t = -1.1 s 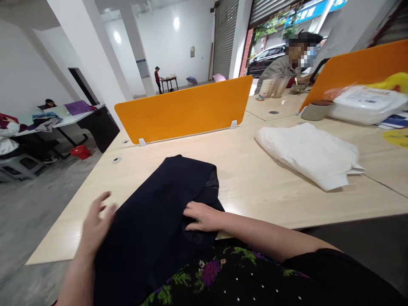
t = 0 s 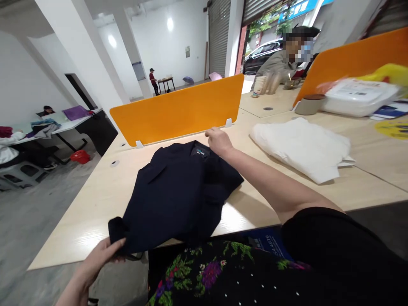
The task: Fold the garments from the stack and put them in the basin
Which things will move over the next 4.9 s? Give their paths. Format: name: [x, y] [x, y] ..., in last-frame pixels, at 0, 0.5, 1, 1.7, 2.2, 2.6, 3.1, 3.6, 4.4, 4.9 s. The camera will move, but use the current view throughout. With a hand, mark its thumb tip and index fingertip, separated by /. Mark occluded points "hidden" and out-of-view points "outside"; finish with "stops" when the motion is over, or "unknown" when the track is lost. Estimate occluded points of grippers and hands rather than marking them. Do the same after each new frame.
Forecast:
navy blazer with gold buttons: [175, 196] [181, 194] [183, 190] [178, 202] [179, 205] [183, 184] [183, 188] [184, 182] [177, 189] [179, 196]
left hand: [124, 232]/[120, 241] [166, 184]/[161, 172] [179, 171]/[170, 159] [118, 176]/[126, 175] [153, 202]/[150, 192] [159, 190]/[157, 184] [148, 205]/[146, 200] [176, 203]/[159, 187] unknown
right hand: [210, 137]/[204, 139] [205, 187]/[204, 172] [192, 195]/[187, 187] [197, 239]/[193, 241] [220, 179]/[215, 174] [200, 160]/[196, 156] [225, 206]/[213, 191] [211, 169]/[213, 173] [195, 206]/[182, 200] [216, 235]/[218, 238]

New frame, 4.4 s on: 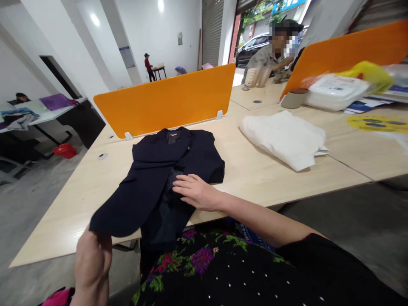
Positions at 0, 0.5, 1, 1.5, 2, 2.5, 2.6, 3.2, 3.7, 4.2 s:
navy blazer with gold buttons: [167, 180] [169, 187] [177, 186] [172, 184] [176, 189] [182, 191] [184, 194] [182, 188] [179, 177] [176, 180]
right hand: [184, 196]/[172, 190] [204, 222]/[206, 224] [208, 186]/[209, 184] [215, 165]/[208, 163] [236, 220]/[231, 228] [251, 236]/[245, 241] [251, 238]/[243, 243] [209, 166]/[202, 165] [215, 162]/[208, 163] [217, 234]/[193, 212]

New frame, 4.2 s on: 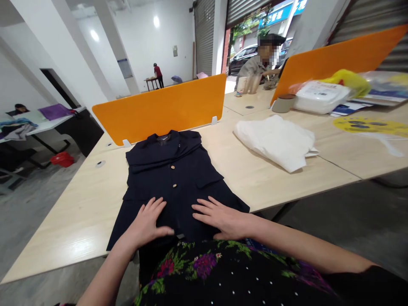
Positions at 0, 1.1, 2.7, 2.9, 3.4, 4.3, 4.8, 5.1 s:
left hand: [170, 227]/[167, 203] [150, 238]/[158, 231] [186, 189]/[184, 176] [187, 189]/[186, 176] [186, 189]/[185, 178] [147, 179]/[144, 174] [141, 180]/[134, 173] [134, 180]/[130, 177]
right hand: [216, 239]/[192, 217] [216, 220]/[202, 220] [116, 168]/[117, 169] [148, 168]/[147, 164] unknown

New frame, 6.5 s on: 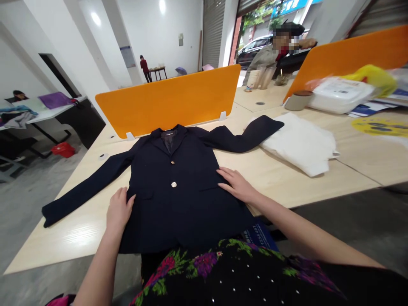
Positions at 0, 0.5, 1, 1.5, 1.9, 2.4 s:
left hand: [133, 195]/[128, 189] [132, 238]/[125, 236] [178, 233]/[181, 218] [187, 237]/[192, 219] [182, 230]/[193, 212] [189, 212]/[190, 197]
right hand: [219, 181]/[215, 171] [232, 187]/[229, 178] [221, 234]/[211, 216] [219, 232]/[207, 230] [217, 231]/[206, 233] [243, 205]/[234, 195]

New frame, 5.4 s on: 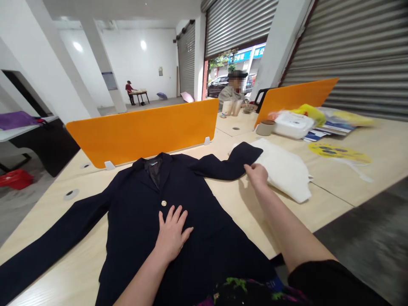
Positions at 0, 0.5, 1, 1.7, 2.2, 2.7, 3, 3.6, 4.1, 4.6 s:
left hand: [190, 227]/[187, 212] [189, 227]/[188, 211] [191, 228]/[189, 213] [65, 249]/[63, 254] [3, 228]/[2, 226] [141, 183]/[138, 180] [134, 197]/[128, 190] [138, 191]/[132, 184] [136, 189]/[130, 185] [144, 174]/[138, 169]
right hand: [245, 164]/[247, 167] [242, 121]/[243, 121] [163, 175]/[162, 175] [169, 193]/[166, 184] [169, 186]/[166, 180] [188, 161]/[183, 163] [190, 170]/[187, 163] [176, 180]/[177, 172] [179, 177]/[180, 170] unknown

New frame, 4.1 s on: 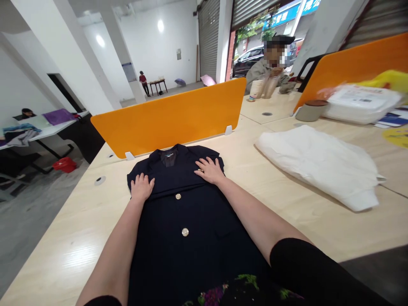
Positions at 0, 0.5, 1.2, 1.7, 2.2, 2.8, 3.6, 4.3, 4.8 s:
left hand: [152, 179]/[147, 175] [160, 165]/[155, 160] [169, 176]/[167, 169] [152, 191]/[145, 182] [150, 201]/[147, 191] [148, 197]/[148, 195] [159, 197]/[153, 187] [160, 199]/[153, 188] unknown

